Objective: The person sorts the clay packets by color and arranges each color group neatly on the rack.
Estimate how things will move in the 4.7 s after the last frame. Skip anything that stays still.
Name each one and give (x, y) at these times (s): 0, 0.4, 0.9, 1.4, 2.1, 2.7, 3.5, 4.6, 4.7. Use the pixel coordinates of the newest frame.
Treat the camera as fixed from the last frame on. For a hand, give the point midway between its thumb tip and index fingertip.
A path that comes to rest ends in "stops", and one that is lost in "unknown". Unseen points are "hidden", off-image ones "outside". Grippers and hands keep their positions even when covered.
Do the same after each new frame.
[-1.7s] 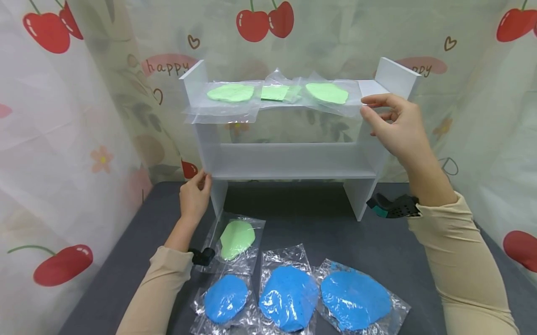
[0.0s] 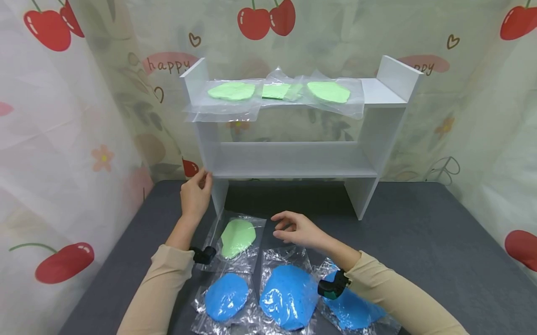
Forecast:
green clay packet: (238, 237) (238, 237) (238, 237) (237, 237) (239, 237) (245, 237) (261, 223) (275, 214) (277, 213)
right hand: (273, 225) (265, 228) (259, 230) (253, 231) (255, 232) (257, 227) (269, 217) (286, 206) (288, 204)

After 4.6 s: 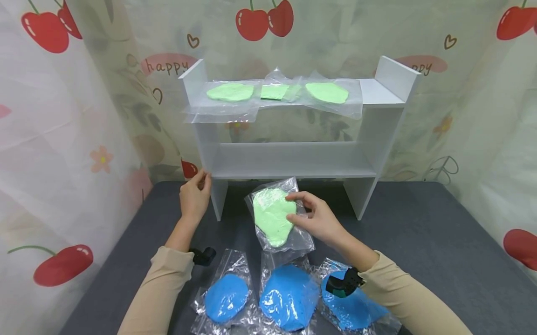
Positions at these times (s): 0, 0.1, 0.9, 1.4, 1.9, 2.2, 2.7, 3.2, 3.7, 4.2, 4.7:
green clay packet: (274, 215) (276, 214) (292, 194) (299, 179) (309, 159) (317, 144) (340, 106) (372, 68) (394, 47) (377, 61) (370, 81)
right hand: (286, 206) (288, 205) (308, 191) (316, 179) (327, 163) (340, 149) (363, 118) (388, 84) (397, 70) (380, 76) (371, 89)

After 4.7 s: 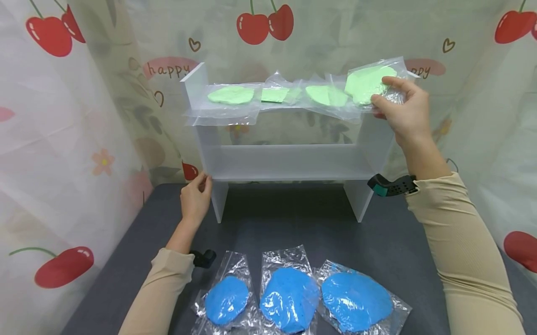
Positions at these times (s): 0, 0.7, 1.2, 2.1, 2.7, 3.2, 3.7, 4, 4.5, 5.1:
large oval blue clay packet: (357, 301) (357, 301) (357, 301) (357, 301) (357, 301) (357, 301) (356, 300) (355, 301) (351, 291) (345, 267)
right hand: (371, 92) (369, 98) (375, 97) (340, 193) (340, 248) (345, 265) (343, 271) (342, 270) (341, 262) (340, 242)

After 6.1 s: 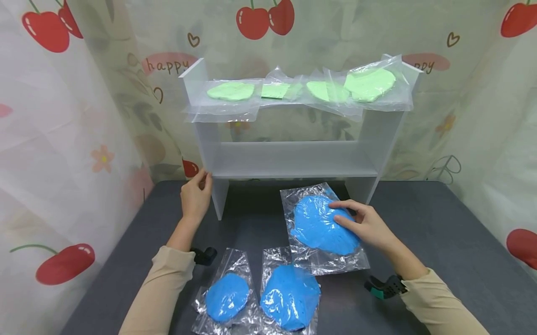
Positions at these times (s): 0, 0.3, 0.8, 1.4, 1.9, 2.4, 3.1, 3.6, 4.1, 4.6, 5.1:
large oval blue clay packet: (325, 224) (317, 217) (304, 208) (285, 196) (275, 178) (269, 168) (255, 164) (250, 161) (243, 161) stops
right hand: (330, 212) (325, 204) (315, 196) (299, 183) (292, 169) (283, 163) (268, 166) (263, 167) (261, 167) (262, 168) (286, 180)

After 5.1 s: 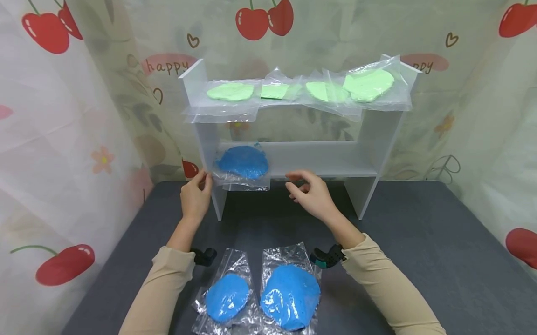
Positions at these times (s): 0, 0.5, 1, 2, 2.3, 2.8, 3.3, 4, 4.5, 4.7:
large round blue clay packet: (290, 297) (290, 297) (290, 297) (290, 297) (289, 297) (290, 295) (290, 295) (297, 279) (301, 264) (303, 256)
right hand: (285, 180) (295, 221) (295, 247) (292, 263) (293, 264) (293, 267) (295, 265) (304, 253) (310, 240) (313, 233)

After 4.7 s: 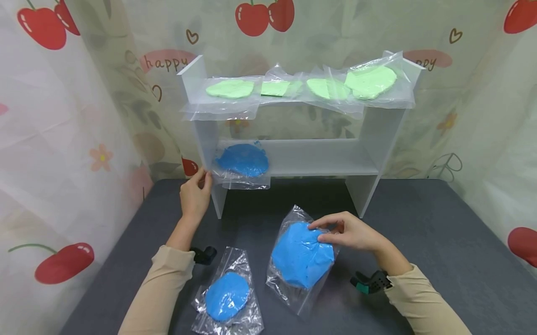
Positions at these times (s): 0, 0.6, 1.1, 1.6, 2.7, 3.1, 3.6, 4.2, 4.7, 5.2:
large round blue clay packet: (303, 255) (303, 214) (303, 178) (306, 156) (293, 157) stops
right hand: (313, 232) (322, 198) (327, 171) (326, 155) (298, 164) (293, 168) (281, 196) (255, 252) (243, 271) (240, 278)

